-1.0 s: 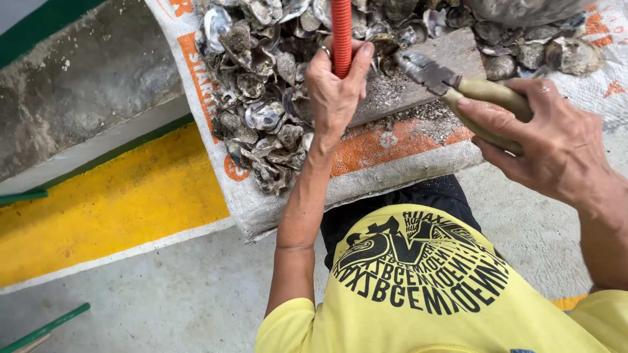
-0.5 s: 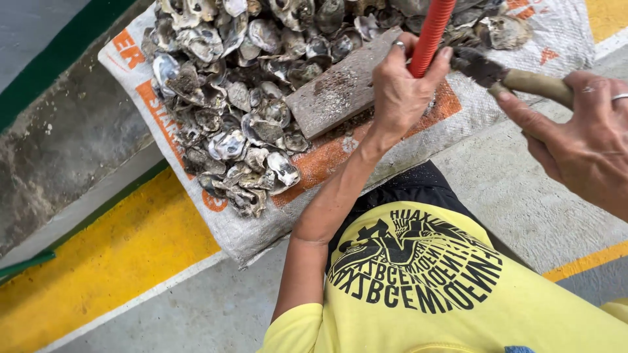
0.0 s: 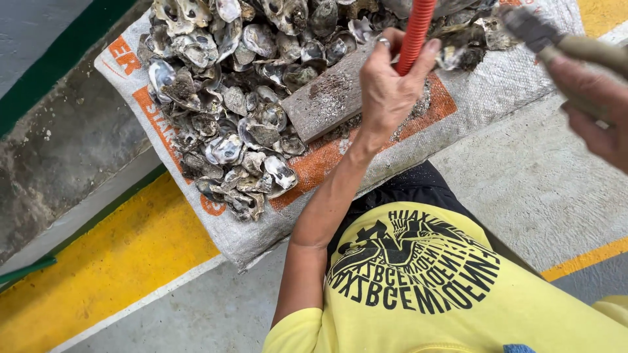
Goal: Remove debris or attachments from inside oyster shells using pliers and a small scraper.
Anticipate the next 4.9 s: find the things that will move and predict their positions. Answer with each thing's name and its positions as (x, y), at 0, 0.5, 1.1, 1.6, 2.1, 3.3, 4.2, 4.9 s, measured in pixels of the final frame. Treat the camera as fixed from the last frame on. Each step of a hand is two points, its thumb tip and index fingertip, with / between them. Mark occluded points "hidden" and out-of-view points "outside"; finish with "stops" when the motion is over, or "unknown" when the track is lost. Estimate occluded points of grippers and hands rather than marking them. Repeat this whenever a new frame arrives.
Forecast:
pliers with olive handles: (559, 49) (481, 86) (441, 86) (367, 96) (374, 111) (312, 83) (320, 86) (312, 92)
red ribbed scraper tool: (416, 34) (318, 67) (293, 81) (300, 80) (273, 117) (283, 113) stops
oyster shell: (459, 47) (314, 94) (314, 94) (314, 94) (333, 99) hidden hidden hidden
left hand: (433, 48)/(419, 54) (342, 77)/(339, 78) (300, 103)/(292, 113) (311, 105)/(301, 109) (265, 137)/(259, 130) (278, 128)/(272, 130) (279, 127)/(275, 131) (284, 125)/(273, 136)
right hand: (560, 106)/(537, 70) (521, 124)/(491, 93) (483, 130)/(460, 97) (409, 137)/(382, 100) (416, 144)/(388, 91) (353, 114)/(321, 77) (354, 129)/(315, 88) (358, 126)/(312, 98)

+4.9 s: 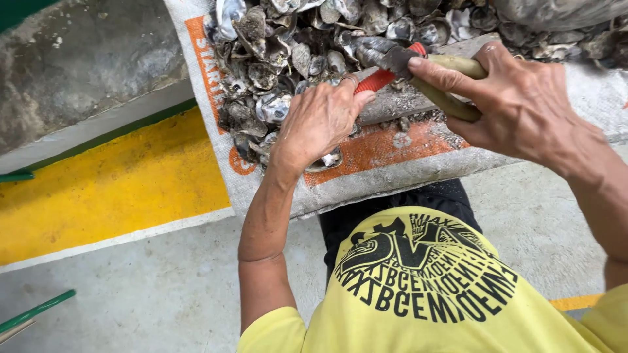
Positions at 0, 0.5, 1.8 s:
pliers with olive handles: (417, 69) (424, 66) (453, 58)
right hand: (450, 121)/(420, 75) (462, 123)/(437, 64) (467, 126)/(459, 62)

